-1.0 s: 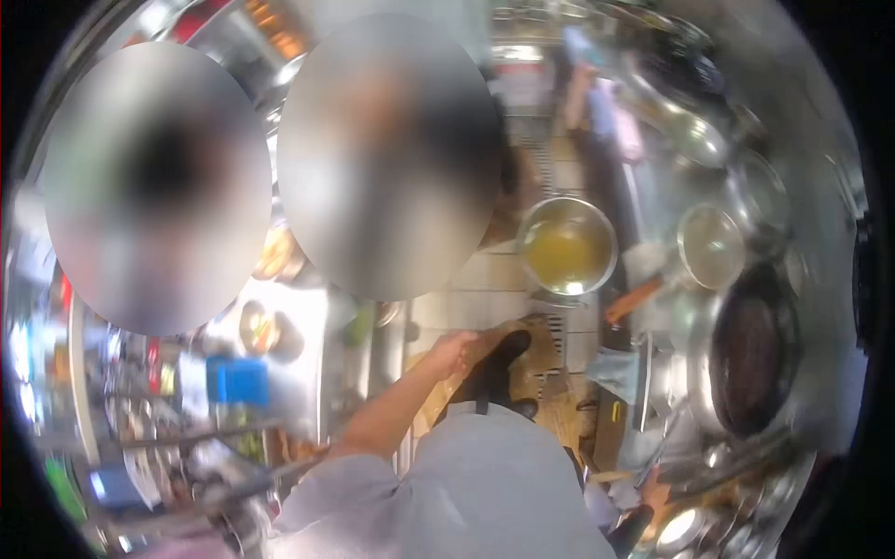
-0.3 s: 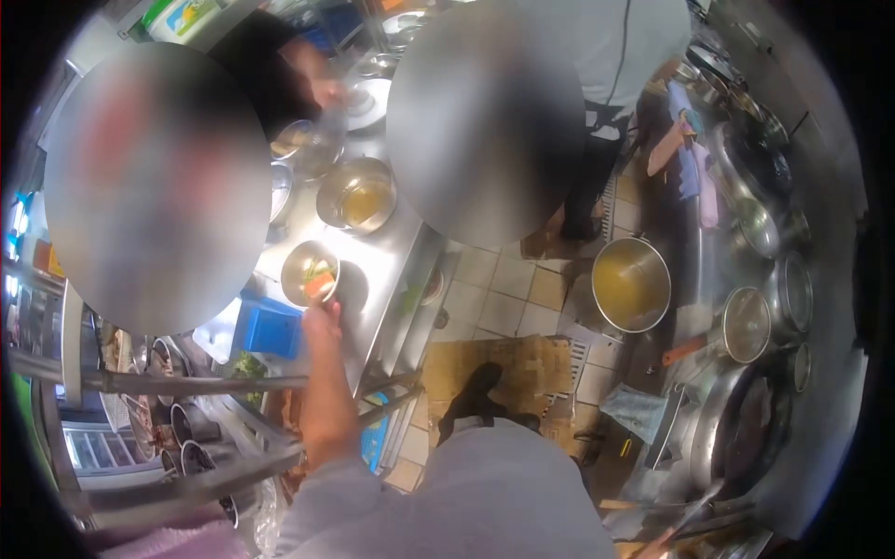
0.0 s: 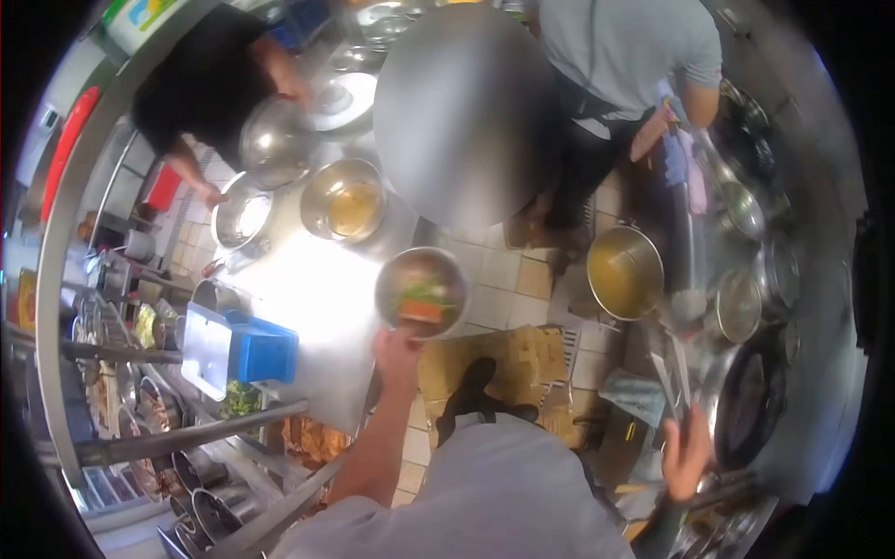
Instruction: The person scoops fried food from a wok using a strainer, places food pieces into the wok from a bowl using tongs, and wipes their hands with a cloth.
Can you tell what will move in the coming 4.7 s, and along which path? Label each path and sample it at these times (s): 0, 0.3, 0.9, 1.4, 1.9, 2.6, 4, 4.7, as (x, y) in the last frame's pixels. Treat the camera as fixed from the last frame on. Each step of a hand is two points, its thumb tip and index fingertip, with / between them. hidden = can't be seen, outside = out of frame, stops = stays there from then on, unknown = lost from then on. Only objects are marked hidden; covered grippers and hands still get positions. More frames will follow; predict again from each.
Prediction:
small steel bowl with green vegetables: (421, 292) (522, 295) (568, 300) (671, 363) (683, 392) (669, 360) (697, 386) (347, 340)
metal tongs: (671, 372) (593, 337) (620, 360) (719, 422) (738, 462) (683, 409) (744, 458) (736, 489)
orange and white food piece: (420, 309) (507, 306) (567, 312) (740, 370) (750, 444) (778, 438) hidden hidden
pale pink food piece: hidden (519, 272) (561, 285) (655, 341) (666, 371) (660, 343) (770, 415) hidden
left hand: (406, 327)/(404, 330) (492, 327)/(486, 331) (537, 329)/(531, 332) (619, 369)/(618, 367) (634, 388)/(635, 383) (624, 362)/(620, 361) (664, 389)/(659, 387) (343, 369)/(346, 370)
right hand: (673, 425)/(695, 402) (638, 379)/(648, 340) (646, 402)/(659, 376) (718, 470)/(723, 461) (737, 480)/(732, 490) (687, 456)/(702, 444) (733, 492)/(741, 491) (725, 498)/(724, 512)

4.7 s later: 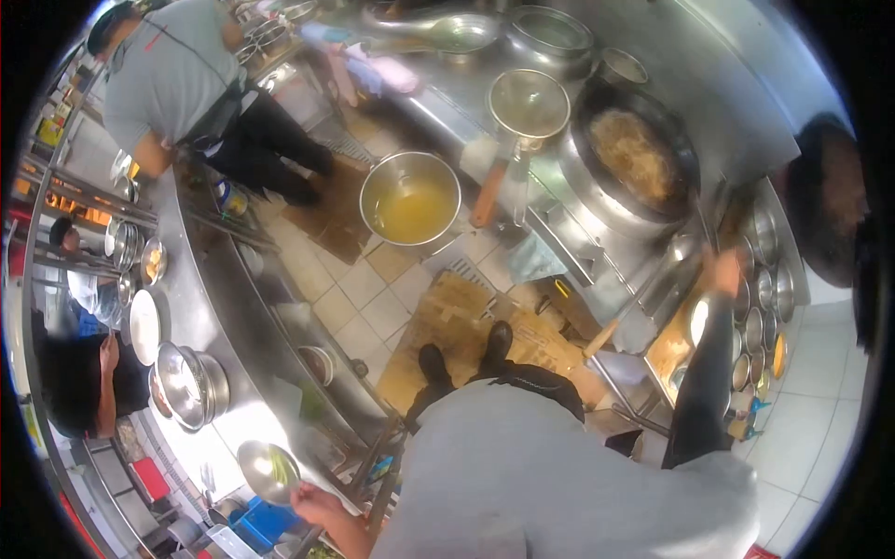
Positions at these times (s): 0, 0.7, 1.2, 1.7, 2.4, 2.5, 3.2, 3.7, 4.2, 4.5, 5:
small steel bowl with green vegetables: (268, 471) (247, 472) stops
metal tongs: (706, 231) (627, 274) (622, 279) stops
mesh strainer with wire handle: (529, 103) (529, 103) (529, 103) (538, 72) (652, 157) (651, 157) (643, 170) stops
light blue-green cloth: (536, 260) (536, 260) (536, 260) (536, 260) (536, 260) (536, 260) (516, 293) (497, 285) (501, 285) (496, 288) (505, 289)
left hand: (293, 486)/(297, 484) (281, 486)/(288, 481) (304, 453)/(310, 450) (313, 386)/(307, 379) (520, 270)/(511, 252) (537, 260)/(523, 244) (479, 329)/(475, 326) (448, 325)/(444, 314) (457, 332)/(453, 318) (455, 332)/(455, 318) (481, 342)/(487, 332)
right hand: (701, 252)/(718, 260) (622, 297)/(641, 307) (523, 195)/(514, 201) (548, 191)/(541, 180) (674, 260)/(681, 238) (666, 259)/(675, 237) (541, 309)/(541, 310) (549, 293)/(542, 296) (550, 295)/(541, 298) (550, 295)/(544, 297) (538, 301)/(530, 302)

